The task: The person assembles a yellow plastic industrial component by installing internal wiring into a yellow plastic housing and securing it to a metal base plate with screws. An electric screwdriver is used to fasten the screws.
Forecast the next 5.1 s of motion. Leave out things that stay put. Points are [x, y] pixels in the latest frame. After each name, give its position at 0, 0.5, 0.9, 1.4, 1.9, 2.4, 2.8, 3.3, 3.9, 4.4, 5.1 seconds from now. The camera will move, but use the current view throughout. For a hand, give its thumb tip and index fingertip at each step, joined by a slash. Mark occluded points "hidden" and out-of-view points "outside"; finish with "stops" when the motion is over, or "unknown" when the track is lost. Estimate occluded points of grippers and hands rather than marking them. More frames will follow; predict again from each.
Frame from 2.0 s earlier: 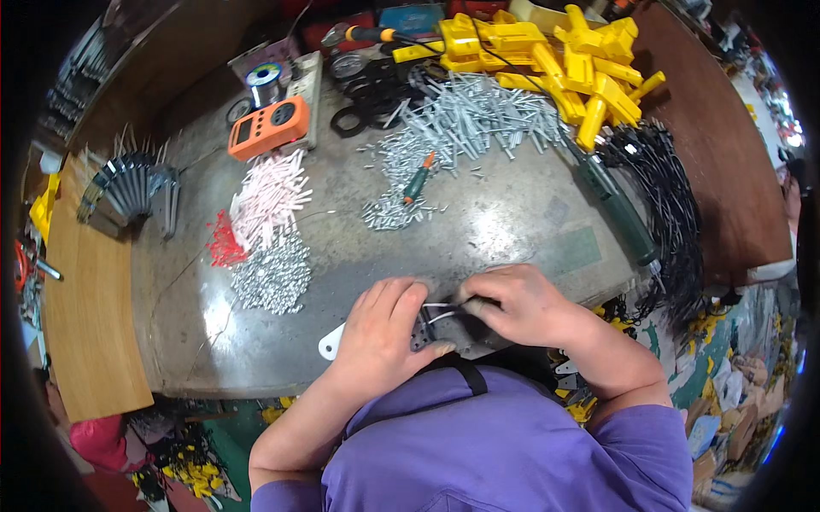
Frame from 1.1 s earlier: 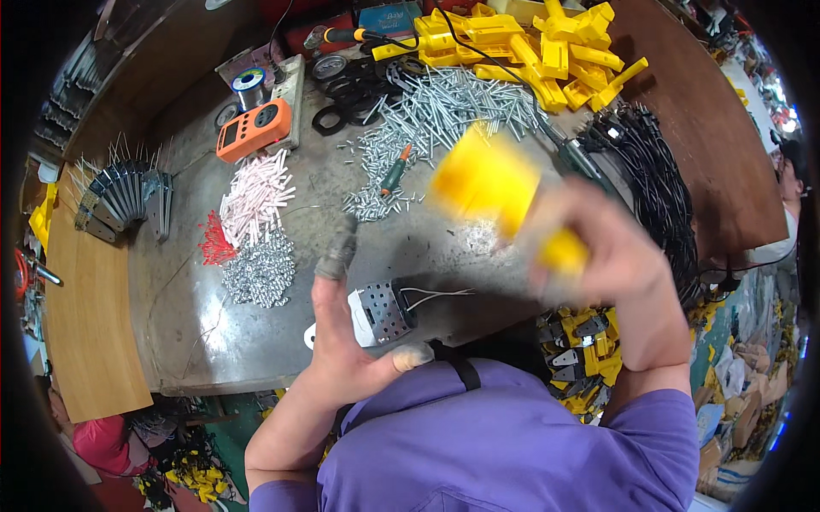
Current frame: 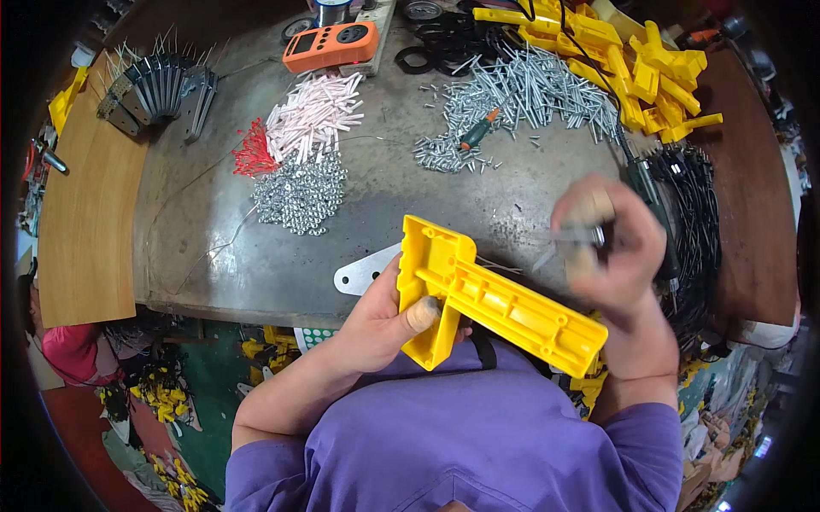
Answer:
perforated metal base plate with white leads: [377, 270] [377, 270] [377, 270] [377, 270] [377, 270] [450, 273] [456, 275] [361, 273] [431, 293] [434, 296] [389, 288]
yellow plastic handle housing: [464, 288] [499, 292] [489, 253] [469, 222] [468, 212] [525, 246] [503, 245] [494, 239] [479, 259] stops
long silver screws: [571, 238] [547, 269] [499, 278] [476, 261] [519, 272] [549, 281] [532, 274] hidden hidden hidden hidden
dark green electric screwdriver: [651, 205] [651, 205] [651, 205] [651, 205] [651, 205] [651, 205] [651, 205] [651, 205] [691, 213] [615, 226] [611, 223]
left hand: [434, 308]/[444, 251] [447, 310]/[479, 268] [429, 283]/[469, 291] [418, 257]/[456, 265] [433, 243]/[443, 222] [467, 298]/[455, 215] [465, 301]/[467, 218] [462, 293]/[467, 226] [451, 309]/[446, 241] [452, 308]/[447, 246] [352, 195]/[360, 165]
right hand: [566, 218]/[574, 226] [502, 288]/[526, 258] [507, 257]/[529, 221] [497, 281]/[492, 258] [593, 215]/[526, 188] [577, 292]/[553, 243] [546, 273]/[531, 240] [534, 268]/[530, 228] [708, 245]/[685, 196] [662, 220]/[639, 202] [658, 211]/[634, 193]

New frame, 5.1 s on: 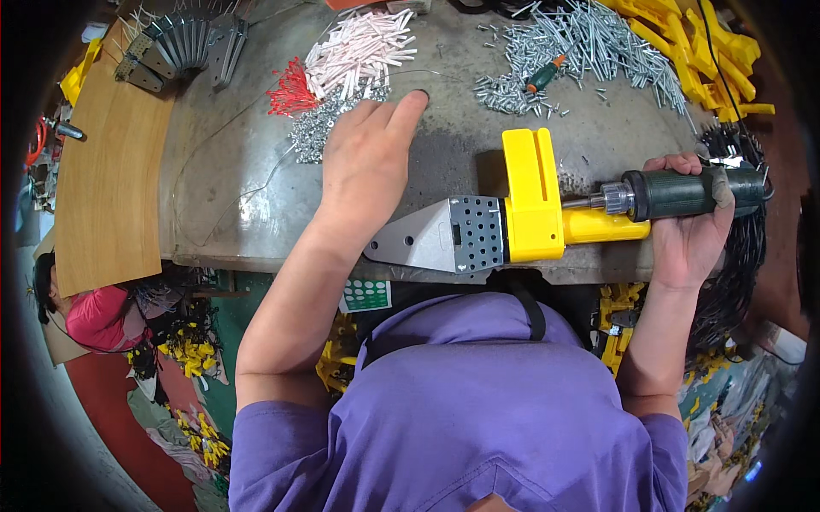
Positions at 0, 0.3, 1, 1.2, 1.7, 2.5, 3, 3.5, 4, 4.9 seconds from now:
perforated metal base plate with white leads: [442, 237] [442, 237] [488, 248] [477, 232] [481, 255] [488, 253] [439, 231] [439, 231] [405, 231] [460, 220]
yellow plastic handle housing: [541, 211] [541, 211] [541, 211] [539, 212] [540, 211] [540, 208] [538, 204] [538, 204] [539, 205] [529, 199]
dark green electric screwdriver: [682, 192] [679, 193] [677, 195] [673, 197] [672, 196] [679, 194] [707, 211] [693, 230] [685, 232] [681, 217]
left hand: [404, 133]/[415, 101] [464, 214]/[464, 174] [478, 219]/[494, 173] [477, 223]/[495, 176] [480, 225]/[479, 195] [478, 219]/[484, 201] [363, 183]/[367, 151] [465, 250]/[468, 218] [473, 248]/[494, 219] [482, 249]/[483, 220]
right hand: [725, 189]/[702, 165] [722, 185]/[699, 164] [721, 193]/[700, 169] [718, 192]/[698, 172] [717, 189]/[698, 169] [722, 194]/[700, 166] [748, 215]/[730, 184] [736, 236]/[717, 207] [729, 240]/[706, 209] [732, 213]/[706, 193]

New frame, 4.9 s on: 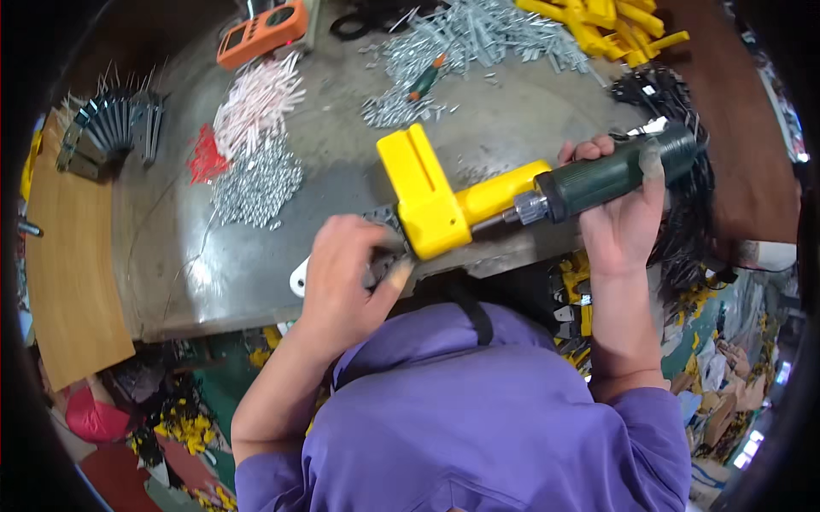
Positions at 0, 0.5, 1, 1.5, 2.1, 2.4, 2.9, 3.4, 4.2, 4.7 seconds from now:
perforated metal base plate with white leads: [377, 243] [331, 246] [320, 254] [295, 259] stops
yellow plastic handle housing: [436, 205] [406, 207] [404, 233] stops
dark green electric screwdriver: [605, 175] [616, 133] stops
black power cord with blue and brown leads: hidden hidden [703, 139] [651, 122] [581, 169] [583, 170] [583, 173] [583, 176] [582, 181] [583, 173]
pale pink insulating sleeve: hidden hidden hidden hidden hidden hidden [361, 207] hidden hidden [436, 259]
left hand: [404, 265]/[392, 238] [344, 283]/[323, 234] [337, 291]/[295, 223] [515, 324]/[517, 267] [302, 88]/[298, 60] [296, 79]/[292, 55] [397, 218]/[340, 170] [398, 237]/[356, 222] [385, 283]/[391, 275] [411, 285]/[402, 219]
right hand: [660, 152]/[625, 142] [660, 126]/[668, 124] [701, 144]/[706, 127] [643, 90]/[638, 59] [461, 271]/[449, 263] [480, 232]/[474, 230] [473, 238]/[476, 227] [471, 253]/[477, 243] [438, 276]/[434, 254] [468, 267]/[466, 265]

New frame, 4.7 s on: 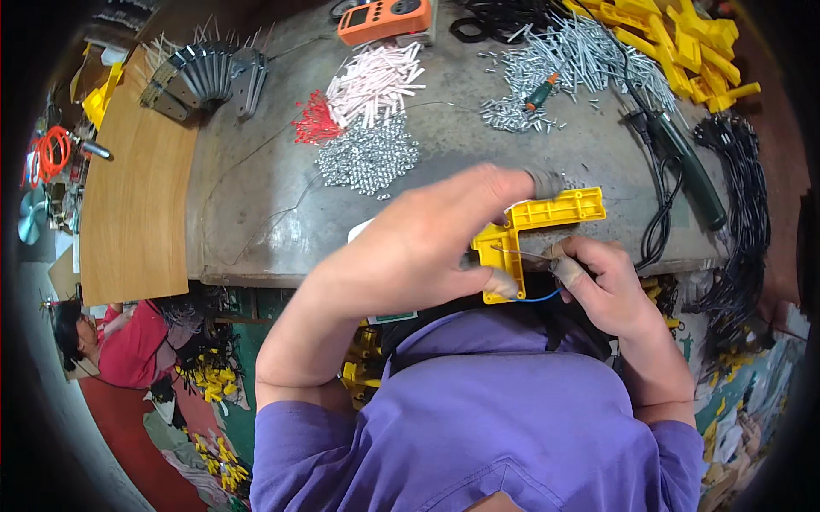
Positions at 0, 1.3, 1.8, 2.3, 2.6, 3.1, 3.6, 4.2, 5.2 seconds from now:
black power cord with blue and brown leads: [662, 202] [669, 199] [667, 197] [669, 199] [665, 204] [656, 198] [650, 192] [657, 194] [654, 177]
pale pink insulating sleeve: [528, 256] [615, 310] [599, 318] [566, 321] [539, 328] [575, 316] [561, 314] hidden hidden
left hand: [514, 269]/[520, 209] [426, 79]/[430, 53] [525, 211]/[490, 138] [536, 264]/[531, 228] [524, 270]/[522, 221] [412, 263]/[418, 222] [288, 152]/[290, 122] [305, 169]/[280, 139] [519, 249]/[489, 213]
right hand: [556, 268]/[553, 267] [591, 252]/[579, 244] [583, 253]/[574, 245] [568, 262]/[565, 250] [536, 288]/[538, 230] [567, 266]/[568, 262] [551, 263]/[557, 262] [567, 247]/[560, 252] [600, 215]/[591, 189]

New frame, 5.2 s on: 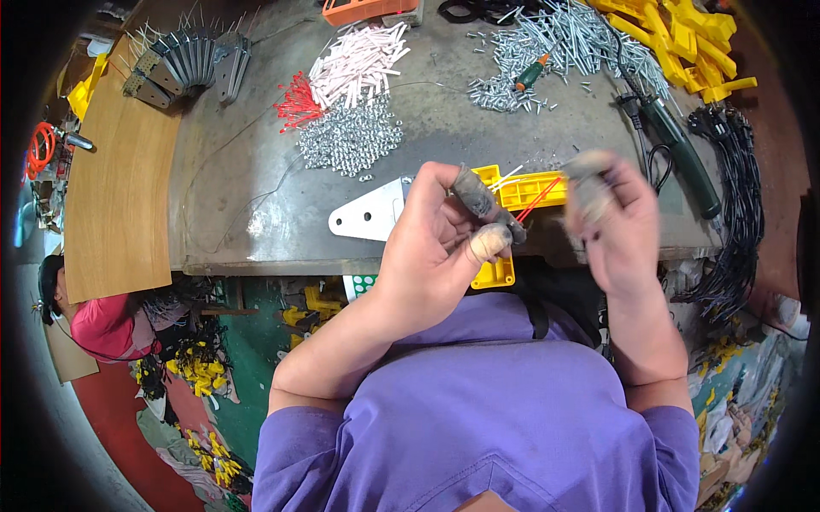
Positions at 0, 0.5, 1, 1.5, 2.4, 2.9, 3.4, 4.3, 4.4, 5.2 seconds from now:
black power cord with blue and brown leads: [651, 156] [655, 158] [655, 159] [653, 156] [637, 167] [635, 166] [628, 158] [621, 156] [620, 157] [624, 167]
pale pink insulating sleeve: hidden [580, 290] hidden hidden hidden [549, 280] [550, 280] [544, 267] [540, 258] hidden
small red indicator light with wires: [536, 204] [547, 215] [515, 220] [439, 165] [482, 191] [470, 182] [449, 186] [468, 216] [479, 220] hidden
left hand: [506, 231]/[474, 192] [517, 248]/[487, 201] [493, 241]/[455, 193] [466, 201]/[447, 147] [494, 228]/[476, 156] [498, 214]/[475, 152] [496, 211]/[464, 146] [489, 228]/[470, 174] [492, 229]/[481, 179] [493, 230]/[512, 183]
right hand: [594, 195]/[584, 167] [556, 218]/[551, 207] [588, 212]/[575, 175] [597, 209]/[587, 195] [535, 226]/[535, 199] [538, 220]/[551, 207] [534, 219]/[540, 204] [533, 215]/[534, 207] [534, 211]/[539, 207] [532, 232]/[526, 209]

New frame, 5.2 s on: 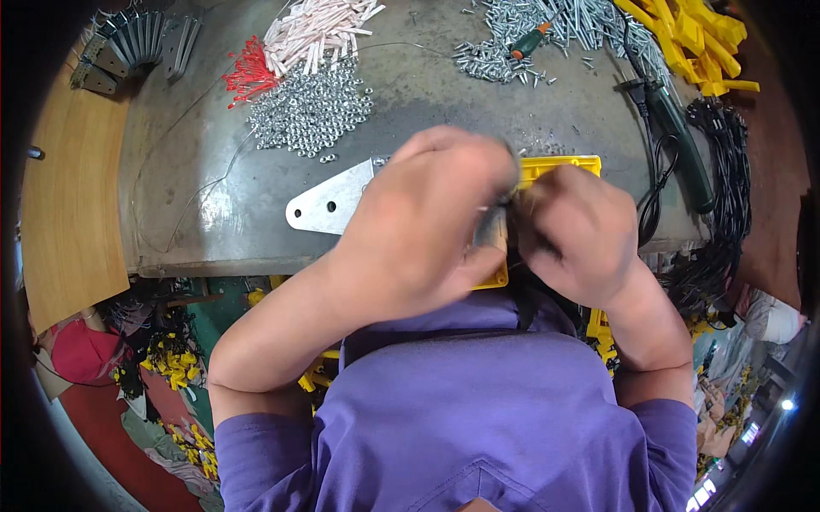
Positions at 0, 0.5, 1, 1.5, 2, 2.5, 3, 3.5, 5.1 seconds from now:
black power cord with blue and brown leads: [655, 173] [658, 174] [656, 171] [656, 152] [656, 152] [658, 158] [652, 152] [652, 153] [665, 146]
small red indicator light with wires: hidden hidden hidden hidden hidden [467, 176] [457, 184] hidden [468, 153]
left hand: [487, 226]/[519, 176] [485, 222]/[504, 162] [481, 164]/[466, 85] [500, 192]/[497, 95] [504, 173]/[486, 83] [498, 188]/[480, 96] [499, 193]/[481, 94] [497, 205]/[541, 141] [500, 151]/[495, 92]
right hand: [529, 227]/[526, 202] [532, 230]/[524, 213] [539, 222]/[545, 200] [541, 184]/[541, 144] [549, 233]/[556, 208] [531, 189]/[525, 177] [530, 185]/[533, 160] [535, 192]/[538, 193] [615, 201]/[631, 145]

